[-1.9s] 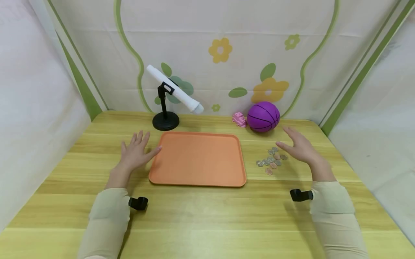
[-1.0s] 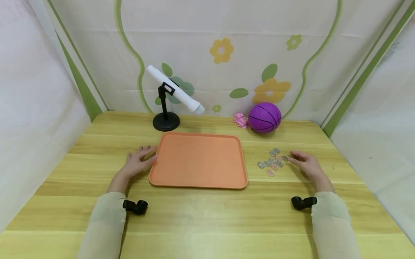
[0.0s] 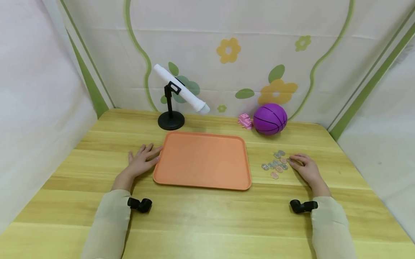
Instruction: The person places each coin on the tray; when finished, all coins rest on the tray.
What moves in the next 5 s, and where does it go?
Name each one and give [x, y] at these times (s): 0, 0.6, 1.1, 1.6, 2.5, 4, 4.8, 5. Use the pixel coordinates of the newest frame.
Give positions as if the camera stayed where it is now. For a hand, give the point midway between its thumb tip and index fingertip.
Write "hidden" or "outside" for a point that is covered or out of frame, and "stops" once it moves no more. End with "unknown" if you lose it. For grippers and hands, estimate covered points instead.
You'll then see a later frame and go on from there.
silver coin: [289, 160] [289, 161] [293, 160] [296, 158] [281, 151] [190, 143] [173, 150] [173, 149]
right hand: [292, 160] [293, 161] [296, 160] [299, 157] [282, 149] [190, 141] [172, 148] [172, 147]

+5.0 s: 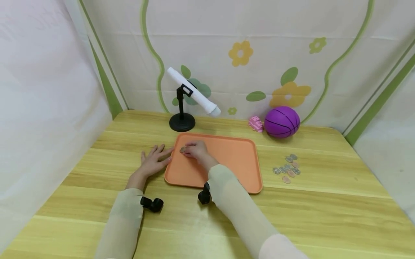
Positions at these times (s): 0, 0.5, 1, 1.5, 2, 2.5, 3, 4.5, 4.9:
silver coin: [293, 157] [293, 157] [293, 157] [293, 157] [293, 157] [293, 157] [294, 156] [299, 155] [301, 155]
right hand: [183, 148] [194, 143] [231, 136] [283, 146] [303, 155] [299, 154] [295, 155] [301, 156] [303, 153]

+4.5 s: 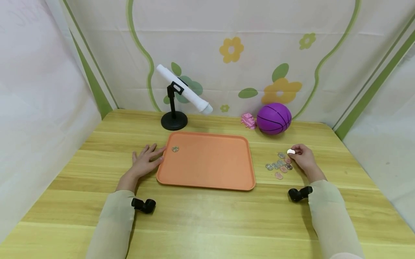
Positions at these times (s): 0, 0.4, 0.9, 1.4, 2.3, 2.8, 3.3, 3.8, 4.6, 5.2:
silver coin: [291, 151] [293, 152] [284, 143] [252, 137] [192, 144] [189, 149] stops
right hand: [293, 152] [295, 150] [285, 142] [252, 137] [189, 144] [186, 148] [186, 148] [200, 141] [268, 147] [293, 157]

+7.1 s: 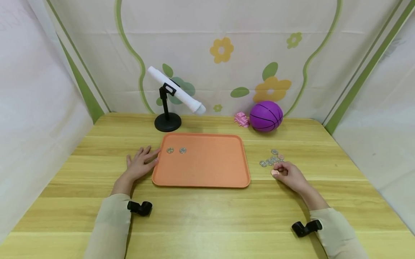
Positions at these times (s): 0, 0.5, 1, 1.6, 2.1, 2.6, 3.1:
copper coin: [274, 173] [275, 172] [266, 167] [223, 150] [202, 143] [195, 149] [196, 150]
right hand: [275, 173] [275, 173] [267, 167] [222, 150] [200, 143] [192, 148] [193, 150]

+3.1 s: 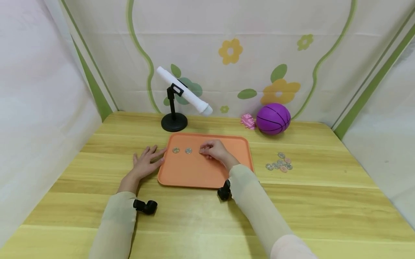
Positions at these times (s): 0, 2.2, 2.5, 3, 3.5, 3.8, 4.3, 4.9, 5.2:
right hand: [199, 150] [295, 162] [293, 165] [290, 165] [290, 167] [291, 167] [292, 167] [292, 162] [287, 159]

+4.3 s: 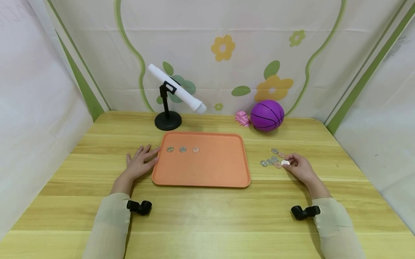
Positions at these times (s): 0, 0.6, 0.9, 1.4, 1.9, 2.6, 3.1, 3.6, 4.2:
silver coin: [285, 163] [286, 159] [282, 157] [250, 148] [218, 145] [209, 150] stops
right hand: [286, 163] [287, 158] [281, 155] [250, 147] [218, 145] [208, 149] [208, 150] [212, 148] [261, 145]

